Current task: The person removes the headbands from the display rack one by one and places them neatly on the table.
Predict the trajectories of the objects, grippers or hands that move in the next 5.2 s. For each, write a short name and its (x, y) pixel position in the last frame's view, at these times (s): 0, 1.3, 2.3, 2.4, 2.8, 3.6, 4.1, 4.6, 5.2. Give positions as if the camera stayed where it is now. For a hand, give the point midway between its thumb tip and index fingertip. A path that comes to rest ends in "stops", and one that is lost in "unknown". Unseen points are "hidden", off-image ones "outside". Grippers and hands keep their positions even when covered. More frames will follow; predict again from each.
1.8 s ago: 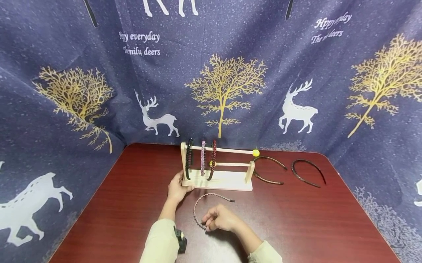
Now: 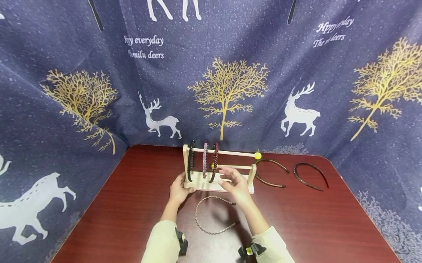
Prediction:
dark red beaded headband: (216, 161) (217, 158) (242, 150) (245, 150) (255, 149) (268, 151) (277, 149) (284, 162) (281, 179)
right hand: (220, 176) (215, 173) (238, 168) (240, 168) (248, 167) (263, 168) (270, 168) (276, 180) (275, 196)

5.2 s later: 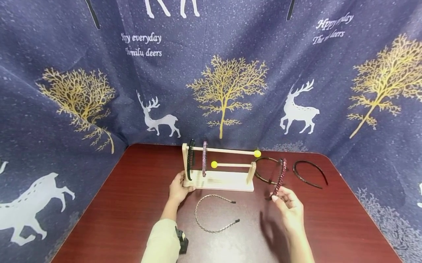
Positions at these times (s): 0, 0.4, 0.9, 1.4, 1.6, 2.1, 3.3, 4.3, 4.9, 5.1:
dark red beaded headband: (281, 177) (276, 186) (266, 195) (256, 202) (256, 203) (255, 208) (253, 211) stops
right hand: (275, 195) (273, 202) (266, 211) (259, 220) (258, 222) (254, 226) (248, 231) (247, 212) (234, 191) (229, 185)

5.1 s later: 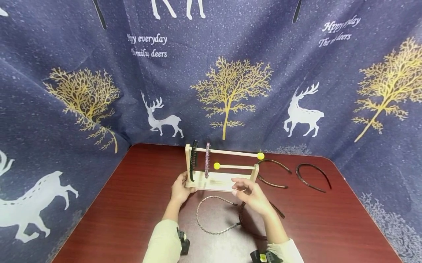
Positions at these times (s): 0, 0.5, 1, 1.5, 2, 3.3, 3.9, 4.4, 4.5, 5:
sparkly purple headband: (207, 159) (207, 159) (207, 159) (208, 159) (209, 155) (247, 154) (263, 154) (280, 157) (284, 159) (293, 172)
right hand: (232, 187) (220, 179) (211, 174) (206, 173) (207, 171) (243, 169) (260, 170) (274, 173) (278, 174) (288, 187)

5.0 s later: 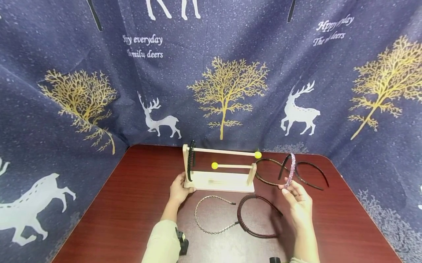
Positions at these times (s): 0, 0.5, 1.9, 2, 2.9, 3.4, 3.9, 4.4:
sparkly purple headband: (290, 170) (298, 180) (298, 207) (298, 209) (301, 211) stops
right hand: (285, 185) (294, 197) (295, 222) (295, 224) (296, 226) (282, 206) (257, 196) (239, 187)

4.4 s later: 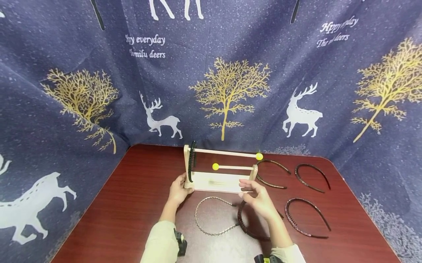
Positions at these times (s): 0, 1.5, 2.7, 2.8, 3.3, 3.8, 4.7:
black ridged headband: (191, 161) (191, 161) (195, 163) (195, 163) (198, 153) (213, 153) (239, 154)
right hand: (240, 189) (204, 172) (195, 173) (195, 173) (198, 167) (213, 168) (239, 171)

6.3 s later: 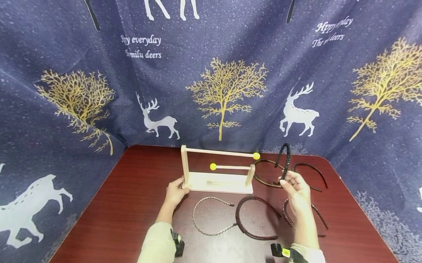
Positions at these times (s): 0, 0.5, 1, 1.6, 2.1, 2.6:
black ridged headband: (286, 162) (301, 169) (313, 175) (332, 185) (337, 197) (346, 208)
right hand: (282, 177) (300, 184) (312, 192) (330, 201) (336, 211) (338, 219)

